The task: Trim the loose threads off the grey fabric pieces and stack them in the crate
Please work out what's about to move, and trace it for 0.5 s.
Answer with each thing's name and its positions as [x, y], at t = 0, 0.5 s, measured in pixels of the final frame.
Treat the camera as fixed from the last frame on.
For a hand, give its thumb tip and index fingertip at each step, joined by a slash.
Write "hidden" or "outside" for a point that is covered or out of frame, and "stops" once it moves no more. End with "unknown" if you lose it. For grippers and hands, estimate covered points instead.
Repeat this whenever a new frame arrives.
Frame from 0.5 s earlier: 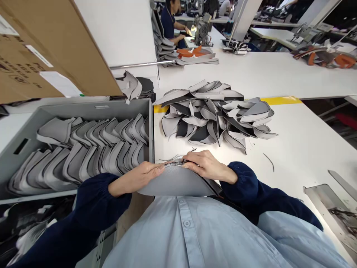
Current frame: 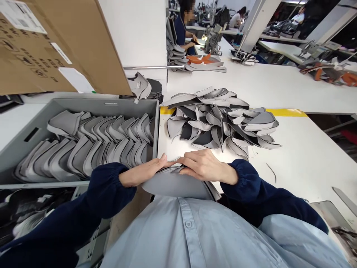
small thread snips: [178, 169] [171, 171]
left hand: [172, 156]/[180, 169] [169, 150]/[179, 179]
right hand: [180, 172]/[180, 162] [172, 177]/[172, 166]

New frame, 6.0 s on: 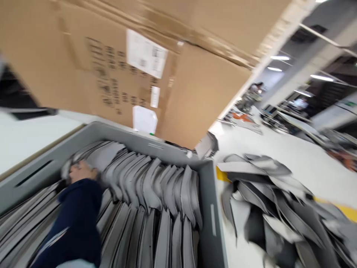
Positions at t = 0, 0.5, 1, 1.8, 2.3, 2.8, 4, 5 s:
curved grey fabric piece: hidden [268, 226] [294, 246] outside hidden hidden hidden hidden

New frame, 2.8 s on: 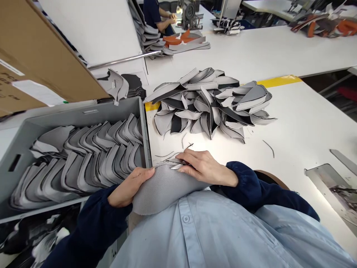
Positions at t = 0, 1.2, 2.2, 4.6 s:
small thread snips: [178, 166] [177, 163] [160, 171] [162, 134]
curved grey fabric piece: [165, 188] [171, 182] [163, 187] hidden
left hand: [159, 169]/[151, 186] [160, 179]/[172, 169] [157, 189]/[164, 183] [142, 134]/[150, 131]
right hand: [179, 170]/[175, 160] [178, 166]/[174, 160] [163, 173]/[164, 165] [159, 133]/[167, 138]

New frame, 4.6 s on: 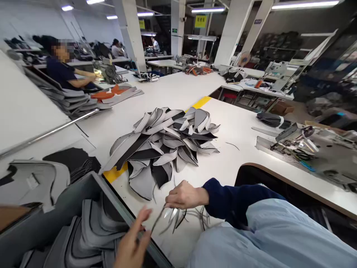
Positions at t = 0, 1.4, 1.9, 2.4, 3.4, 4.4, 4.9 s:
small thread snips: [167, 204] [221, 180] [229, 243] [211, 229] [224, 242] [229, 237] [223, 232]
curved grey fabric piece: hidden [204, 202] [202, 263] [224, 255] outside outside outside
left hand: [145, 229]/[146, 212] [203, 222]/[198, 227] outside outside/[195, 242] unknown
right hand: [166, 207]/[172, 203] [221, 199]/[206, 178] [218, 250]/[211, 226] [211, 237]/[202, 241] [233, 244]/[208, 236] [236, 244]/[218, 226] [233, 236]/[213, 230]

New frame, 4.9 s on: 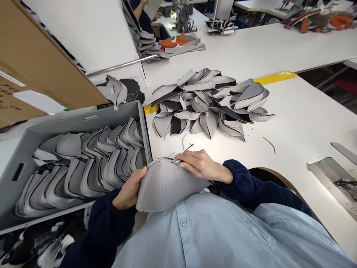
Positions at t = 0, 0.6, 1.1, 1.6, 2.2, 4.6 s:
small thread snips: [177, 162] [171, 159] [166, 163] [162, 164] [160, 170] [187, 106]
left hand: [151, 166]/[152, 178] [154, 170]/[155, 179] [149, 179]/[164, 168] [151, 181]/[157, 181] [146, 187]/[160, 184] unknown
right hand: [179, 165]/[173, 159] [173, 163]/[170, 158] [169, 167]/[168, 159] [164, 168]/[165, 158] [161, 175]/[160, 164] [185, 108]/[185, 104]

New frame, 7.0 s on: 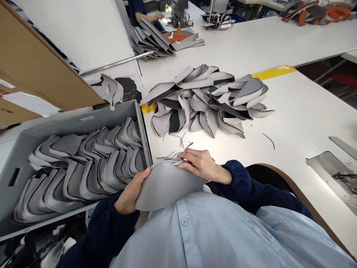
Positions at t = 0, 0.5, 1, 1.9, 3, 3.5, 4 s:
small thread snips: [177, 163] [174, 163] [171, 165] [158, 180] [179, 154] [177, 146] [177, 102]
curved grey fabric piece: [166, 185] [167, 186] [169, 188] [159, 196] [69, 135] [62, 131] [51, 125]
left hand: [153, 165]/[158, 175] [155, 167]/[153, 181] [159, 175]/[163, 184] [143, 159]/[168, 183] [56, 139]/[60, 138] unknown
right hand: [178, 165]/[177, 158] [175, 166]/[173, 159] [173, 170]/[173, 162] [160, 186]/[161, 170] [177, 154]/[178, 154] [174, 147]/[177, 146] [175, 104]/[180, 99]

